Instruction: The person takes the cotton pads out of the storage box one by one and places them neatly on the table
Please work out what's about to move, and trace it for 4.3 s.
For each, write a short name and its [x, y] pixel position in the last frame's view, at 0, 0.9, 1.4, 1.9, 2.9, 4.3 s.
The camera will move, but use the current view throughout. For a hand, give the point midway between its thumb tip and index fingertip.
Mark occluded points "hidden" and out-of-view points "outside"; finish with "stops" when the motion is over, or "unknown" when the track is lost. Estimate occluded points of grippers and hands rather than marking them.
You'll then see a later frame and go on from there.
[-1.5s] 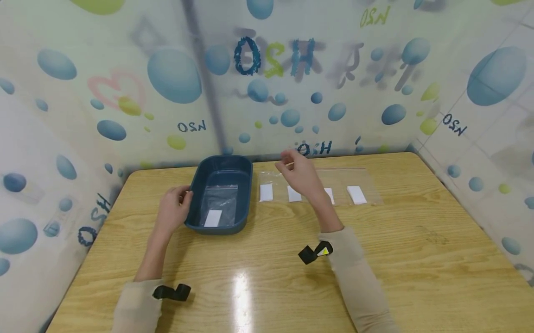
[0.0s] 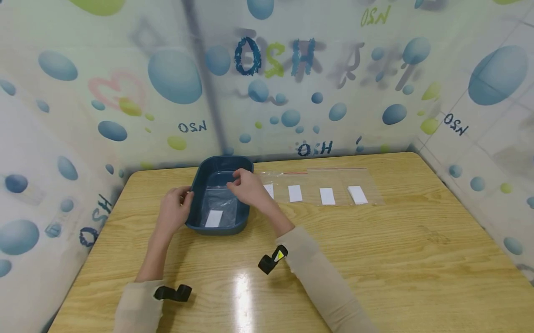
right hand: [226, 180] [221, 199] [220, 203] [219, 205] [223, 200] [214, 184]

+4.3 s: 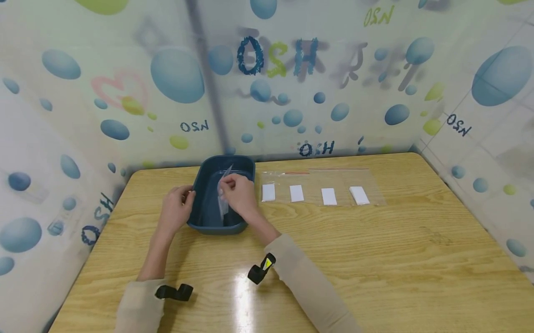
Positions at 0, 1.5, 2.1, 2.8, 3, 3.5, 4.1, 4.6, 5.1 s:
clear zip bag with white cotton pad: [224, 197] [241, 195] [251, 194] [272, 192] [270, 194] [276, 203] [276, 215] [279, 221] [283, 222]
right hand: [216, 183] [235, 178] [250, 179] [268, 176] [269, 178] [273, 188] [272, 199] [279, 205] [286, 211]

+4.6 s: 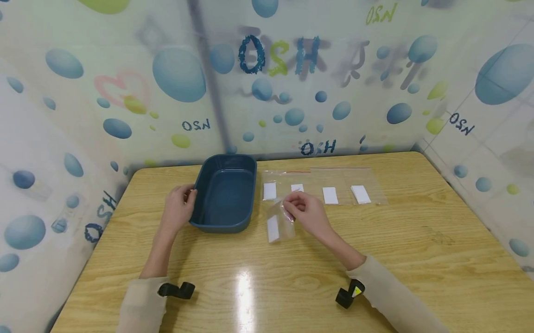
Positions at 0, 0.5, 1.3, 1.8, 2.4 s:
clear zip bag with white cotton pad: [280, 220] [284, 221] [289, 229] stops
right hand: [280, 204] [287, 210] [296, 221] [299, 224] [301, 224]

